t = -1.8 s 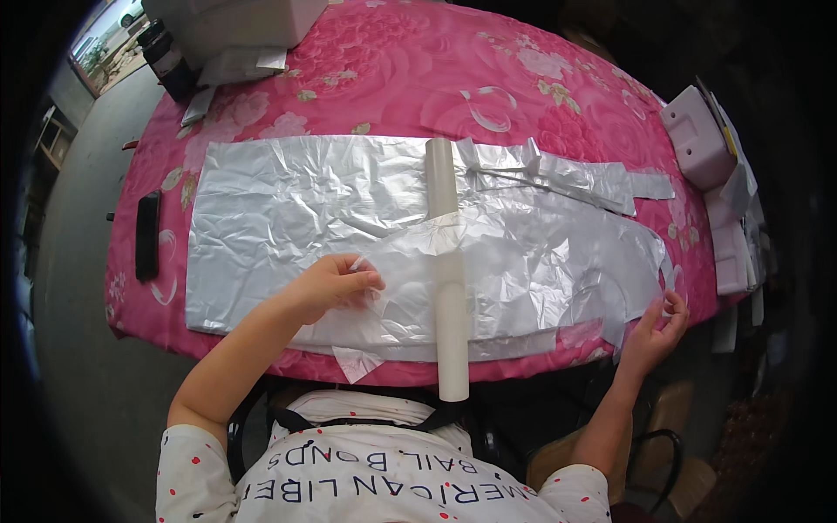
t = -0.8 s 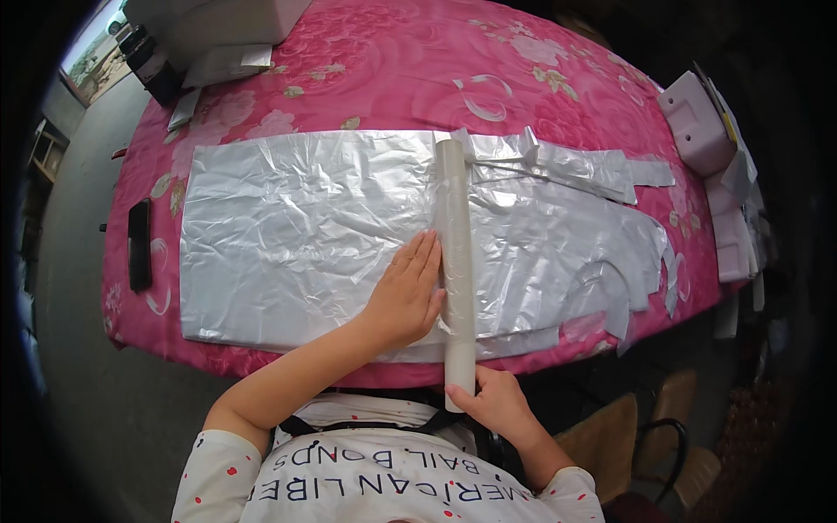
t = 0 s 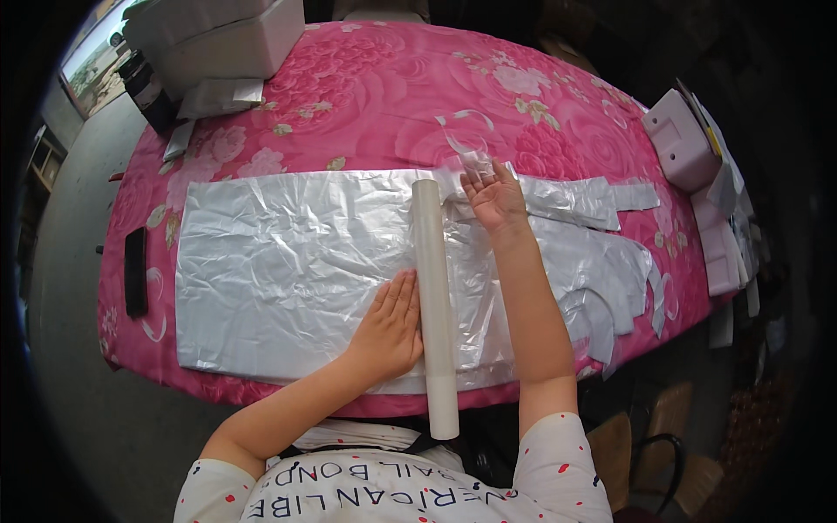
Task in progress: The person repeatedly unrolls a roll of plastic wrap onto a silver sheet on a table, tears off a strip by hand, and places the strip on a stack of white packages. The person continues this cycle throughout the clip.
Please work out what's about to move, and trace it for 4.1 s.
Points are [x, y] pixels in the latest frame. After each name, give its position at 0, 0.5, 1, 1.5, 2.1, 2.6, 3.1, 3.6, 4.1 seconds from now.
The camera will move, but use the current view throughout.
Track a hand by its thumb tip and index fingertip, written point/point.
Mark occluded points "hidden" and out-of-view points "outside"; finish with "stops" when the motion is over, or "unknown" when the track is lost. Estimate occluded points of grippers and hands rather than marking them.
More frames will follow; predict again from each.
white plastic tube: [435, 306] [435, 306] [435, 306] [430, 307] [255, 308] [201, 297] [200, 275] [263, 295] [273, 284]
thin translucent plastic sheet: [351, 288] [343, 282] [307, 285] [321, 292] [247, 298] [200, 281] [186, 257] [257, 271] [262, 260]
left hand: [419, 329]/[416, 283] [422, 331]/[418, 283] [420, 315]/[420, 277] [387, 187]/[404, 201] [164, 328]/[186, 316] [234, 400]/[181, 366] [245, 419]/[247, 381] [276, 405]/[290, 386] [288, 393]/[292, 384]
right hand: [500, 160]/[488, 158] [456, 94]/[432, 81] [233, 329]/[226, 287] [443, 339]/[436, 295] [263, 347]/[247, 318] [179, 302]/[167, 267] [162, 291]/[180, 254] [227, 310]/[247, 280] [238, 331]/[248, 307]

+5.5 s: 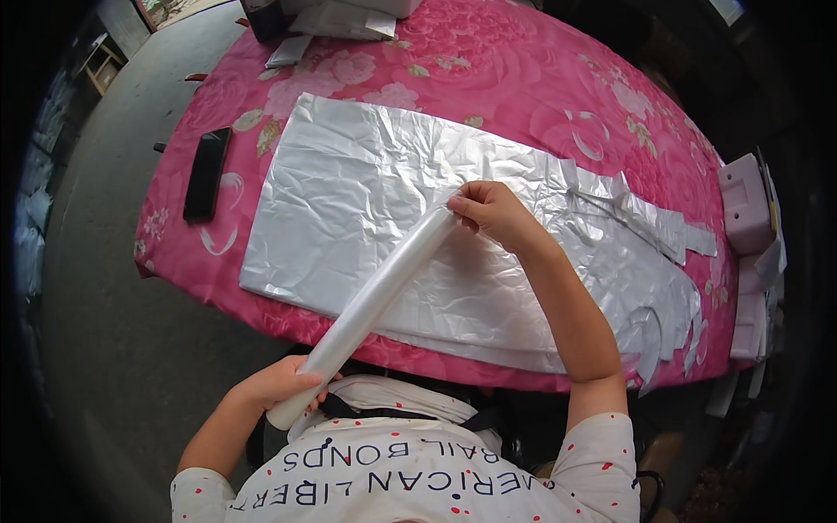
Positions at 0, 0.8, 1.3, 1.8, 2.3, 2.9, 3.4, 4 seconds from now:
white plastic tube: [370, 307] [410, 277] [426, 256] [434, 229] [455, 144] stops
thin translucent plastic sheet: [388, 281] [434, 241] [444, 224] [429, 252] [425, 253] [427, 260] [436, 246] [438, 209]
left hand: [323, 380]/[336, 380] [356, 289]/[370, 244] [409, 364]/[426, 295] [430, 375]/[437, 312] [376, 352]/[405, 322] [391, 329]/[417, 308] [406, 258]/[413, 233] [439, 290]/[433, 230]
right hand: [452, 199]/[452, 206] [498, 153]/[497, 161] [493, 149]/[493, 152] [465, 252]/[454, 211] [471, 211]/[454, 179] [445, 300]/[425, 270] [450, 255]/[444, 255] [447, 244]/[458, 231]

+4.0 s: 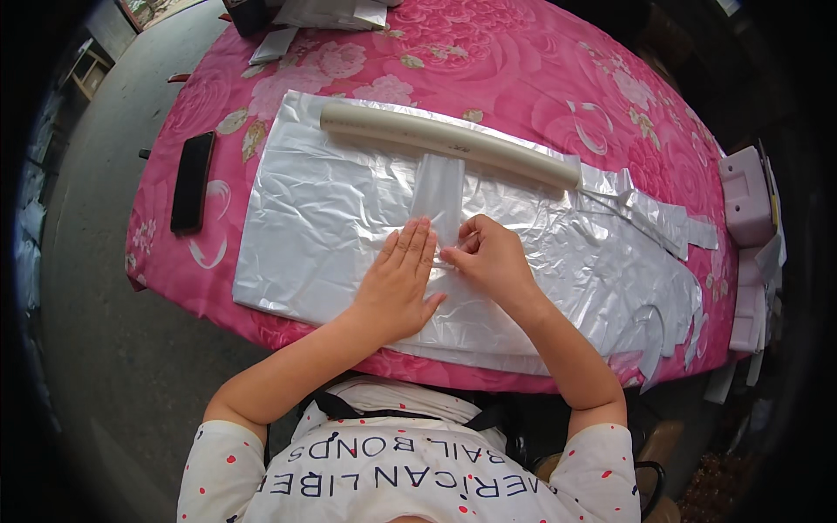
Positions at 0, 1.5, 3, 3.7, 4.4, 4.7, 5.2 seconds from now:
white plastic tube: [454, 140] [454, 140] [454, 140] [454, 140] [446, 143] [458, 218] [533, 279]
thin translucent plastic sheet: [437, 209] [430, 224] hidden [285, 90] [279, 43] stops
left hand: [439, 295]/[432, 233] [413, 241]/[387, 193] [326, 362]/[337, 357] [280, 92]/[275, 78] [357, 129]/[369, 87] [463, 301]/[477, 234] [540, 359]/[554, 306]
right hand: [447, 247]/[458, 232] [444, 229]/[456, 247] [301, 337]/[299, 283] [407, 301]/[403, 281] [526, 191]/[534, 151] [491, 310]/[497, 267] [656, 298]/[662, 284]

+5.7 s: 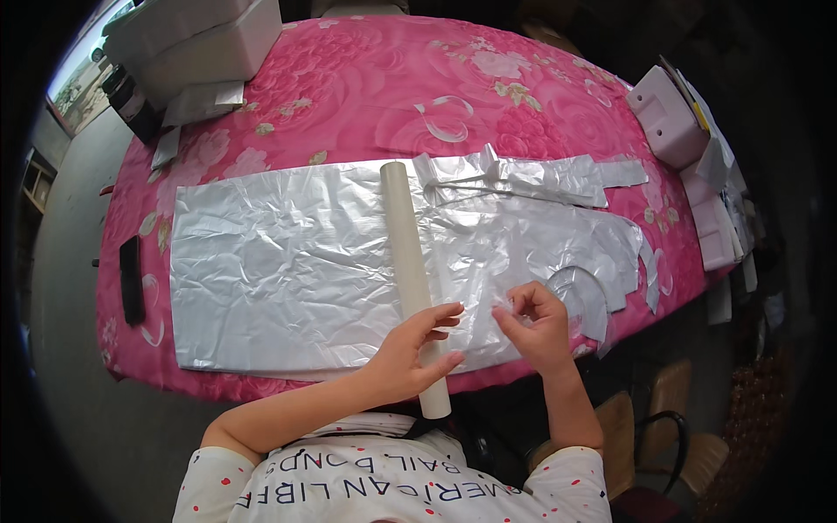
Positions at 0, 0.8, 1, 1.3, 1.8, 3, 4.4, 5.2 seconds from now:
white plastic tube: [413, 288] [413, 288] [413, 288] [413, 288] [416, 292] [418, 296] [394, 291] [217, 308]
thin translucent plastic sheet: [504, 288] [408, 315] [418, 312] [382, 300] [338, 291] [336, 270] [306, 286] [230, 282]
left hand: [457, 354]/[457, 317] [364, 339]/[356, 346] [337, 325]/[330, 333] [290, 313]/[288, 320] [214, 270]/[211, 250] [401, 308]/[395, 264] [324, 176]/[347, 185] [203, 402]/[197, 381]
right hand: [497, 315]/[509, 309] [394, 350]/[396, 342] [549, 274]/[548, 274] [627, 313]/[632, 306] [418, 398]/[435, 390] [542, 126]/[525, 110] [396, 337]/[377, 286] [203, 341]/[184, 312]

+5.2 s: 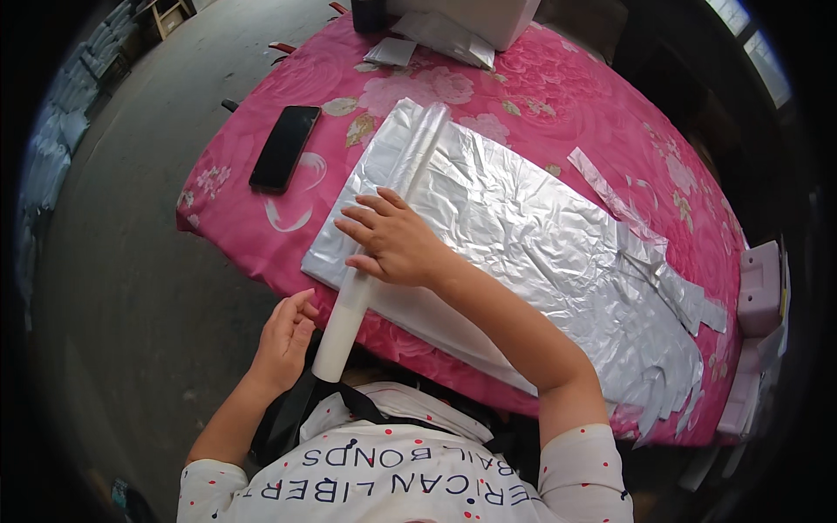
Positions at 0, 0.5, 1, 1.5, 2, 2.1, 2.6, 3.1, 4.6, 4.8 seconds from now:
white plastic tube: [381, 235] [414, 226] [466, 242] [454, 275] [417, 324] [417, 323] [394, 341] [452, 302] [511, 297] [533, 220]
thin translucent plastic sheet: [390, 216] [426, 197] [485, 220] [483, 249] [447, 297] [448, 297] [517, 269] [507, 277] [501, 274] [496, 283]
left hand: [311, 321]/[308, 293] [371, 380]/[399, 341] [423, 375]/[429, 362] [416, 334]/[413, 318] [374, 378]/[389, 374] [373, 378]/[389, 374] [336, 392]/[349, 386] [406, 317]/[418, 284] [430, 379]/[482, 351] [427, 370]/[481, 352]
right hand: [351, 260]/[343, 218] [412, 178]/[403, 169] [451, 258]/[432, 224] [453, 256]/[454, 243] [539, 231]/[529, 233] [527, 240]/[518, 245] [601, 225]/[597, 234] [580, 218]/[576, 225] [529, 315]/[528, 283] [543, 239]/[544, 206]

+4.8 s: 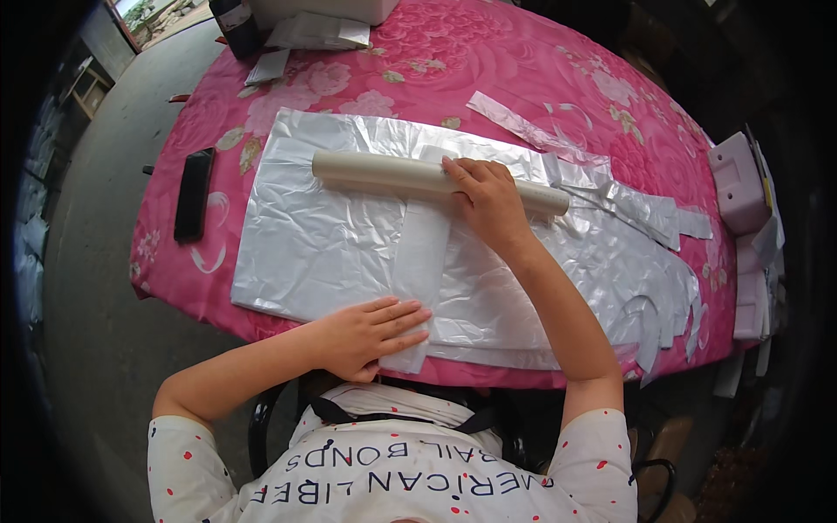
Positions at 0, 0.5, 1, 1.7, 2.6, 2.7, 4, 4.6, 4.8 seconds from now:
thin translucent plastic sheet: [421, 259] [421, 273] [434, 251] [428, 217] [427, 245] [426, 246] hidden [284, 84] [284, 76]
left hand: [377, 366]/[425, 334] [390, 349]/[418, 334] [404, 291]/[411, 252] [411, 278]/[422, 236] [412, 256]/[388, 210] [411, 257]/[387, 208] [326, 369]/[328, 357] [271, 82]/[267, 76] [269, 70]/[259, 59]
right hand: [460, 198]/[447, 164] [438, 326]/[414, 299] [442, 278]/[440, 270] [442, 268]/[430, 233] [441, 250]/[447, 267] [440, 250]/[448, 267] [308, 359]/[293, 326] [394, 284]/[385, 260] [412, 293]/[400, 269]

